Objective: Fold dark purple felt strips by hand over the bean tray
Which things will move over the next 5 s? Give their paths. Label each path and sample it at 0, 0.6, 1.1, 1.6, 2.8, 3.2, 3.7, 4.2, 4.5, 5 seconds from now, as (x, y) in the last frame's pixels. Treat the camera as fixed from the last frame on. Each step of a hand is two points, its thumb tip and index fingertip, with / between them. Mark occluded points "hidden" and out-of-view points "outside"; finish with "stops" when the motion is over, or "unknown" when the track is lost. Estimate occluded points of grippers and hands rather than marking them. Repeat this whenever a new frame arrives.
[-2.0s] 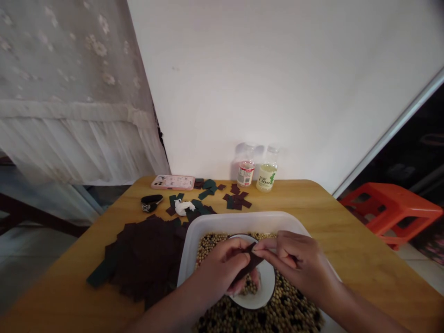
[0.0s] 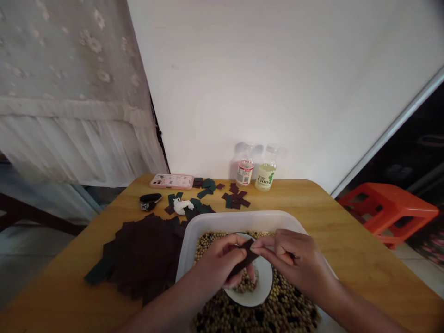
long dark purple felt strip: (245, 256) (247, 259) (244, 260) (250, 268) (250, 264) (248, 255) (250, 246) (250, 244) (250, 244) (245, 240)
left hand: (250, 251)/(253, 255) (251, 252)/(253, 255) (252, 247)/(254, 249) (255, 255)/(253, 253) (251, 251)/(249, 249) (251, 244)/(243, 243) (249, 250)/(253, 242) (248, 248)/(253, 241) (249, 249)/(249, 244) (244, 244)/(243, 241)
right hand: (261, 248)/(292, 271) (261, 248)/(290, 270) (259, 246)/(279, 255) (262, 248)/(286, 262) (260, 251)/(288, 273) (256, 259)/(282, 274) (259, 250)/(284, 267) (260, 252)/(285, 272) (259, 251)/(283, 275) (258, 255)/(270, 274)

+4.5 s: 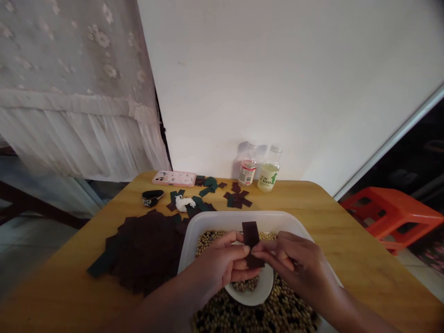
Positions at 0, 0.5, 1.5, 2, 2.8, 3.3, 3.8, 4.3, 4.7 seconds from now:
long dark purple felt strip: (253, 243) (247, 239) (249, 241) (218, 213) (222, 217) (203, 218) hidden hidden hidden
left hand: (251, 248)/(251, 244) (246, 243)/(246, 241) (251, 246)/(249, 242) (221, 218)/(218, 215) (222, 221)/(223, 221) (202, 221)/(207, 223) (187, 210)/(187, 204) (238, 193)/(238, 188) (249, 197)/(246, 191)
right hand: (261, 251)/(285, 276) (261, 255)/(273, 274) (260, 258)/(282, 273) (267, 234)/(272, 235) (292, 292)/(279, 293) (289, 265)/(277, 269) (289, 247)/(279, 247) (270, 233)/(263, 230) (263, 236)/(260, 237)

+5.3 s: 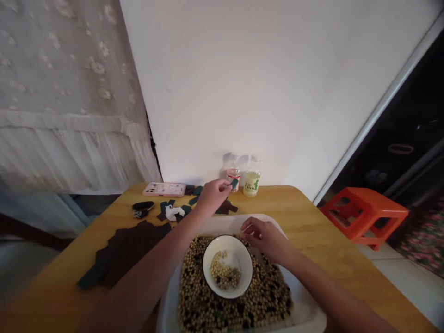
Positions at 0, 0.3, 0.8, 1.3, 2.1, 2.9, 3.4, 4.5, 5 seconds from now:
short dark purple felt strip: (231, 179) (224, 228) (231, 247) (233, 244) (232, 244) (232, 249) (228, 250) (226, 243) (227, 238)
left hand: (230, 189)/(230, 189) (221, 222)/(227, 230) (231, 243)/(233, 237) (231, 249)/(236, 241) (231, 249)/(235, 244) (231, 253)/(236, 249) (231, 247)/(233, 243) (228, 242)/(230, 240) (229, 239)/(231, 238)
right hand: (243, 235)/(242, 233) (242, 228)/(243, 230) (237, 244)/(231, 246) (237, 243)/(231, 241) (242, 245)/(258, 255) (244, 239)/(266, 255) (242, 247)/(259, 261) (243, 246)/(266, 258) (241, 248)/(248, 258)

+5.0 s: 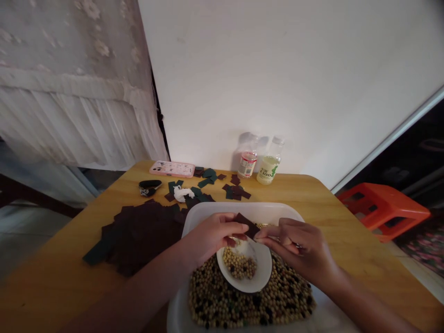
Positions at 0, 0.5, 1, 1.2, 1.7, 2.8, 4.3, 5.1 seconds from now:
short dark purple felt strip: (247, 227) (249, 224) (250, 224) (248, 222) (256, 226) (255, 228) (256, 224) (257, 228)
left hand: (250, 228)/(252, 227) (253, 226)/(248, 231) (255, 227)/(249, 232) (252, 226)/(252, 228) (257, 231)/(253, 231) (256, 229)/(251, 234) (255, 234)/(252, 230) (254, 238)/(255, 233)
right hand: (265, 240)/(275, 252) (267, 238)/(281, 255) (263, 240)/(276, 255) (269, 234)/(297, 254) (261, 247)/(280, 250) (263, 240)/(279, 243) (263, 241)/(281, 244) (266, 243)/(287, 257)

